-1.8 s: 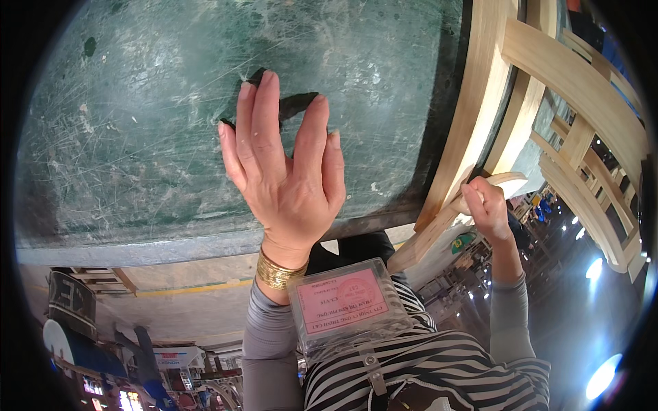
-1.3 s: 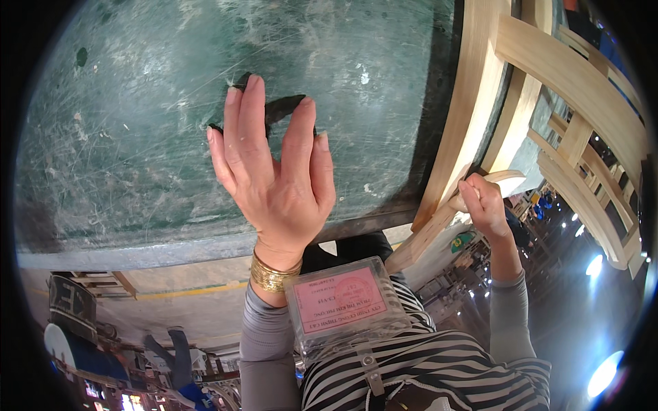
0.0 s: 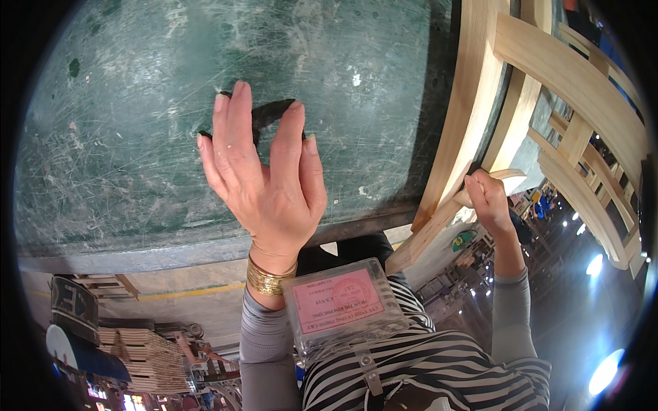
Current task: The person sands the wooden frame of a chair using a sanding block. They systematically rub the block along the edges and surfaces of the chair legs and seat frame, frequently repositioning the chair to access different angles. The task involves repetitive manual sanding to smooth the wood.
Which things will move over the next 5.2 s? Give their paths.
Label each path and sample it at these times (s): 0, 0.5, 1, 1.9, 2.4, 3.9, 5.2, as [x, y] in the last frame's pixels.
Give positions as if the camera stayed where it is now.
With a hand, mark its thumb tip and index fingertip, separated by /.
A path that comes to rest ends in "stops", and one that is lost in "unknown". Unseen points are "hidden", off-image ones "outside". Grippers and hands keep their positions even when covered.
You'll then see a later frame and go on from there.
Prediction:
right hand: [470, 177]/[476, 190] [471, 174]/[479, 187] [474, 172]/[478, 184] [528, 163]/[524, 168] [502, 158]/[502, 168] [510, 157]/[511, 164] [514, 156]/[515, 165]

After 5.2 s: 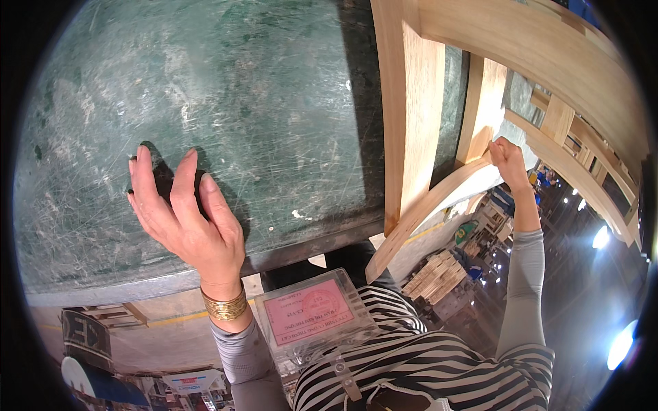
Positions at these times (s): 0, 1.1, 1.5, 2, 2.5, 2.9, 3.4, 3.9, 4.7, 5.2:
white sanding sponge: hidden hidden hidden hidden [493, 123] [493, 123] [493, 123] [478, 117] [489, 143] [453, 142]
right hand: [492, 144]/[495, 153] [496, 142]/[497, 150] [497, 141]/[498, 147] [487, 147]/[488, 153] [500, 150]/[499, 151] [421, 188]/[445, 148] [509, 173]/[512, 171] [480, 122]/[483, 107] [495, 150]/[491, 140] [465, 148]/[454, 146]

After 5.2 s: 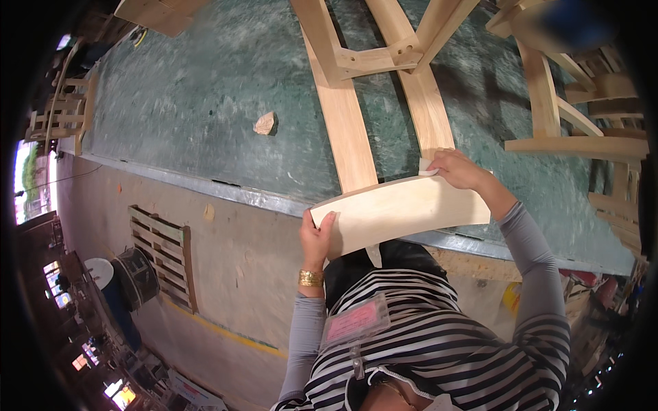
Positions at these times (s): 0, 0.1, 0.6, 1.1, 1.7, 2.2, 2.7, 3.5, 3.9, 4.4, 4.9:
white sanding sponge: [427, 166] [428, 167] [455, 169] [456, 167] [444, 168] [426, 173] [430, 175] [427, 175] [478, 162] [435, 171] [444, 170]
left hand: [332, 213]/[323, 210] [331, 213]/[322, 210] [329, 214]/[321, 211] [380, 186]/[373, 168] [439, 187]/[443, 170] [355, 187]/[353, 181] [345, 191]/[344, 186] [336, 197]/[334, 193] [333, 201]/[331, 195] [337, 198]/[334, 193] [322, 203]/[321, 198]
right hand: [441, 171]/[432, 171] [443, 170]/[433, 171] [466, 166]/[457, 168] [467, 165]/[458, 156] [448, 176]/[442, 161] [432, 171]/[429, 170] [438, 173]/[433, 172] [437, 173]/[429, 173] [477, 163]/[474, 162] [442, 168]/[443, 166] [452, 165]/[455, 164]

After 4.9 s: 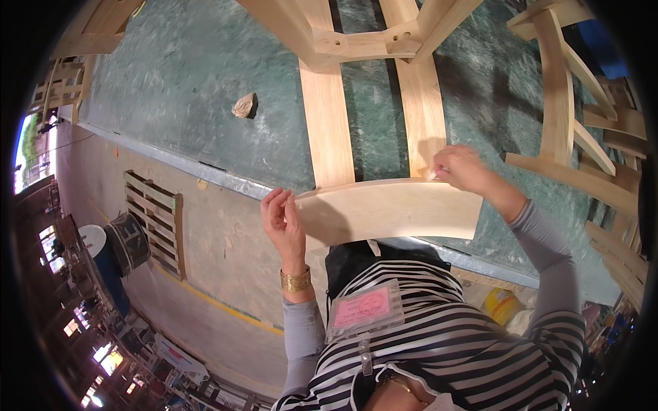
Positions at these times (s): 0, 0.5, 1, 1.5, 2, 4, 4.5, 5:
white sanding sponge: [431, 175] [430, 175] [441, 175] [419, 175] [434, 174] [328, 183] [376, 175] [347, 192]
left hand: [291, 198]/[290, 192] [295, 202]/[294, 196] [296, 203]/[295, 197] [303, 195]/[302, 189] [304, 200]/[303, 193] [267, 236]/[266, 231] [275, 227]/[271, 218] [331, 205]/[330, 197]
right hand: [440, 171]/[444, 170] [437, 171]/[439, 169] [452, 173]/[454, 170] [427, 172]/[430, 170] [445, 173]/[444, 172] [338, 182]/[329, 183] [366, 173]/[357, 174] [344, 174]/[336, 173]

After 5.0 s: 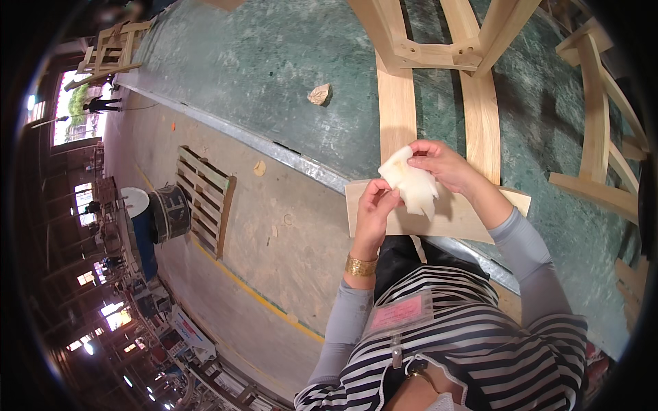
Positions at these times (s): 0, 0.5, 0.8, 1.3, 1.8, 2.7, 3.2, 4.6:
white sanding sponge: [410, 182] [408, 187] [416, 177] [414, 166] [412, 168] [405, 171] hidden [382, 170]
left hand: [394, 192]/[394, 185] [395, 189]/[387, 178] [408, 194]/[400, 186] [336, 209]/[333, 206] [328, 217]/[325, 213] [333, 220]/[331, 217] [327, 226]/[325, 222] [327, 218]/[325, 215]
right hand: [410, 164]/[403, 162] [424, 171]/[414, 155] [420, 175]/[418, 160] [414, 172]/[414, 162] [414, 170]/[415, 166] [408, 172]/[407, 166] [379, 169]/[374, 166] [396, 167]/[385, 166]

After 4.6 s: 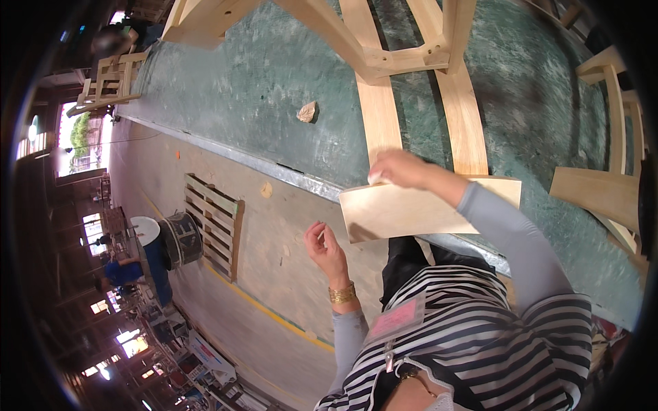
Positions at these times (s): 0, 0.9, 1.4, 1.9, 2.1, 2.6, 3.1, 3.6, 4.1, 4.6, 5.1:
light wooden chair frame with curved backrest: [401, 61] [401, 61] [401, 61] [401, 61] [401, 61] [401, 61] [401, 61] [411, 33] [429, 128] [426, 246] [472, 191]
white sanding sponge: [374, 178] [454, 169] [445, 208] [434, 241] [411, 238] [396, 231] [380, 228] [385, 221] [409, 294] [412, 359] [456, 370]
small crumpled beige wad: [307, 112] [307, 112] [307, 112] [322, 109] [320, 110] [528, 193] [558, 223] stops
left hand: [327, 228]/[325, 226] [326, 232]/[323, 229] [328, 165]/[320, 152] [323, 116]/[319, 98] [324, 114]/[323, 103] [517, 197]/[529, 172] [330, 68]/[326, 48] [358, 13]/[352, 4] [387, 118]/[377, 89] [513, 165]/[471, 102] [588, 142]/[546, 85]
right hand: [387, 173]/[376, 173] [458, 168]/[457, 168] [451, 176]/[452, 174] [430, 233]/[434, 229] [408, 234]/[411, 230] [397, 219]/[397, 216] [381, 224]/[379, 216] [385, 216]/[385, 211] [412, 284]/[407, 281] [420, 365]/[420, 351] [450, 369]/[464, 360]

